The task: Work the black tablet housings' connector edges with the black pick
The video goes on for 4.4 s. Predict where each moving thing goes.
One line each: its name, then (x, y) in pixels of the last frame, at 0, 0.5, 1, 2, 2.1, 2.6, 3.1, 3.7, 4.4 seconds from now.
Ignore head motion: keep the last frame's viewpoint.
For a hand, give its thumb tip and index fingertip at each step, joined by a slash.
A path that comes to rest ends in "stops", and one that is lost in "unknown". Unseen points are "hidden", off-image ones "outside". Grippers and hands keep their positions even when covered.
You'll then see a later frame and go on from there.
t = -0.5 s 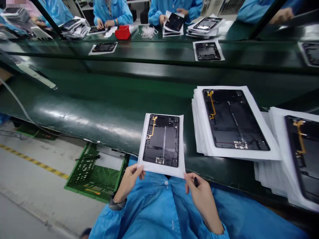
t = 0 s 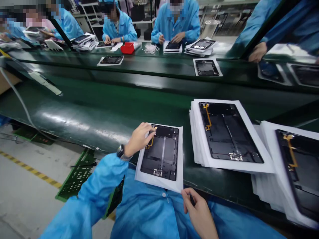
black tablet housing: (161, 151) (160, 152) (159, 154) (167, 149) stops
white foam sheet: (160, 156) (162, 157) (162, 157) (168, 149) stops
black pick tool: (192, 199) (195, 198) (196, 199) (210, 192) (214, 191) (200, 182) (192, 182) (194, 187) (191, 191)
left hand: (154, 133)/(154, 135) (169, 125)/(167, 127) (164, 126)/(164, 124) (165, 149)/(163, 149) (169, 163)/(168, 161) (168, 175)/(172, 170) (168, 175)/(172, 168) (169, 175)/(174, 170) (169, 176)/(173, 171)
right hand: (181, 189)/(182, 201) (185, 186)/(186, 200) (185, 189)/(186, 199) (206, 181)/(195, 186) (214, 178)/(199, 184) (190, 176)/(190, 176) (184, 175)/(183, 173) (185, 180)/(184, 174) (182, 181)/(182, 175)

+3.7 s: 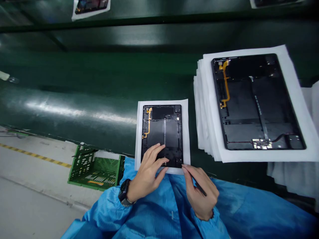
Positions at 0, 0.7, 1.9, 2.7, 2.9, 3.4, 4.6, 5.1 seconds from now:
black pick tool: (196, 183) (191, 186) (201, 177) (198, 177) (197, 176) (192, 178) (192, 176) (194, 175)
left hand: (165, 168)/(170, 161) (165, 169)/(170, 163) (167, 165)/(170, 163) (164, 167)/(170, 162) (163, 168)/(170, 162) (162, 169)/(169, 162) (161, 163)/(162, 151) (165, 162)/(157, 144)
right hand: (184, 172)/(183, 167) (181, 173)/(181, 169) (187, 167)/(186, 167) (186, 166)/(185, 164) (186, 166)/(185, 164) (179, 169)/(176, 168) stops

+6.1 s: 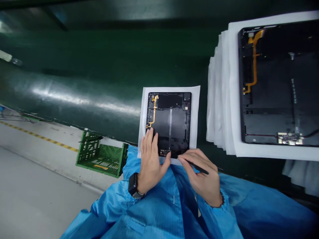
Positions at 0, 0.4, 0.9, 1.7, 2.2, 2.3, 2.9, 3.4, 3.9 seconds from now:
black pick tool: (196, 166) (196, 166) (198, 167) (197, 169) (195, 168) (197, 168) (203, 164) (204, 164) (209, 164)
right hand: (182, 160)/(179, 159) (182, 160)/(177, 159) (183, 161)/(178, 159) (182, 162)/(176, 160) (182, 160)/(174, 159) (182, 160)/(176, 158) (188, 159)/(183, 157) (188, 159)/(182, 156) (194, 157)/(190, 156)

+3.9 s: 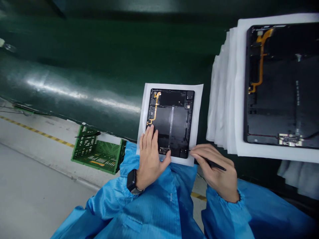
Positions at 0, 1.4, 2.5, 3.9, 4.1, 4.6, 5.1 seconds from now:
right hand: (194, 155)/(190, 154) (191, 156)/(186, 153) (190, 154)/(183, 151) (192, 156)/(187, 153) stops

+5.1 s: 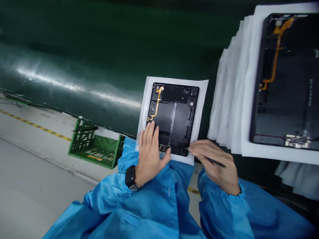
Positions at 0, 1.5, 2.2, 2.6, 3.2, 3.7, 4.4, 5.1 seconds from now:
left hand: (167, 147)/(160, 127) (167, 148)/(160, 127) (167, 148)/(164, 129) (174, 154)/(179, 147) stops

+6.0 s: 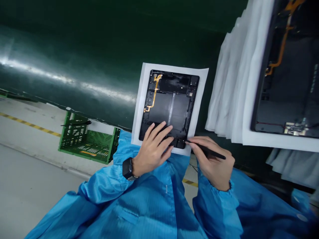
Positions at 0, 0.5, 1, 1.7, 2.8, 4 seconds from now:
black pick tool: (208, 151) (205, 152) (209, 151) (207, 153) (205, 145) (209, 143)
right hand: (191, 145)/(188, 142) (188, 147)/(183, 143) (191, 146)/(187, 143) (189, 149)/(184, 142) (190, 139)/(192, 132) (192, 138)/(191, 141)

